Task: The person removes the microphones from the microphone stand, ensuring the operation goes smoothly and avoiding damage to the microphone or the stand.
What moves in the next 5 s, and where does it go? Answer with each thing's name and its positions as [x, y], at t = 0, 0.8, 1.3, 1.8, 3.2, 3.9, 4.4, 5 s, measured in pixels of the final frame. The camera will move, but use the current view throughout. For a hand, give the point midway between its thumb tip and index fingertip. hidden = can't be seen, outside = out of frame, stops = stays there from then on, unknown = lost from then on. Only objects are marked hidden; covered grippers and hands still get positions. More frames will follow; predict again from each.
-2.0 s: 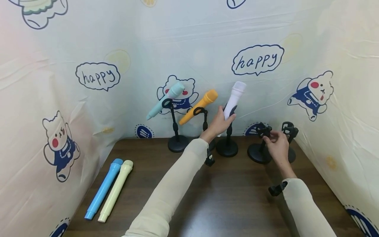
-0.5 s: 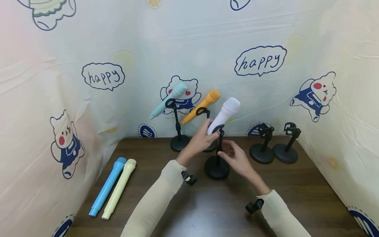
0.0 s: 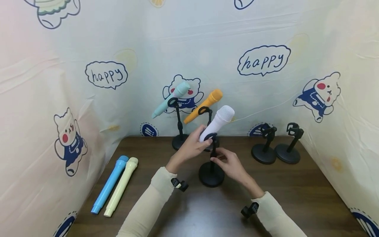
white microphone: [213, 128] [207, 129] [206, 130] [199, 134] stops
left hand: [205, 136] [202, 137] [203, 136] [199, 137] [196, 132] [193, 126] stops
right hand: [206, 155] [201, 160] stops

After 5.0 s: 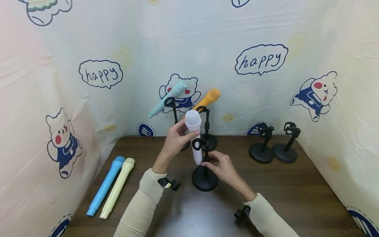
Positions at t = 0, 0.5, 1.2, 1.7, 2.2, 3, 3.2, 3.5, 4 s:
white microphone: [195, 136] [195, 135] [194, 130] [194, 127] [193, 122] [187, 111] [185, 107] [181, 104] [170, 107]
left hand: [190, 123] [190, 122] [189, 117] [188, 114] [187, 109] [183, 96] [179, 91] [174, 86] [164, 89]

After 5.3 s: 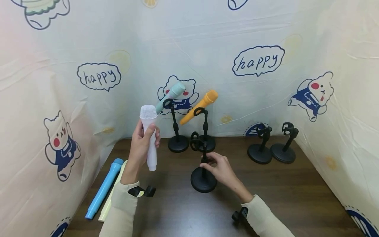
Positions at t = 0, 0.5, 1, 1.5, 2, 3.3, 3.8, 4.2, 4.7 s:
white microphone: [150, 138] [145, 152] [140, 162] [134, 174] [131, 184] [129, 188] stops
left hand: [148, 121] [145, 135] [142, 144] [137, 155] [133, 169] [129, 174] [129, 171] [148, 159] [177, 139]

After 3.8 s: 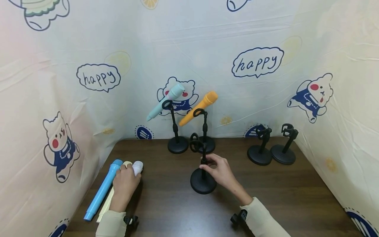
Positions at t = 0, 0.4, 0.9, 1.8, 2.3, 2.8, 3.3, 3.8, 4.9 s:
left hand: [128, 172] [147, 160] [176, 141] [193, 139] stops

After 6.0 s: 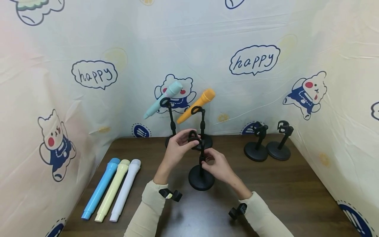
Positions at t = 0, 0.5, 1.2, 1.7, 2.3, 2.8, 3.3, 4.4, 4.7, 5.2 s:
left hand: [191, 136] [191, 136] [191, 136] [191, 138] [191, 144] [191, 147] stops

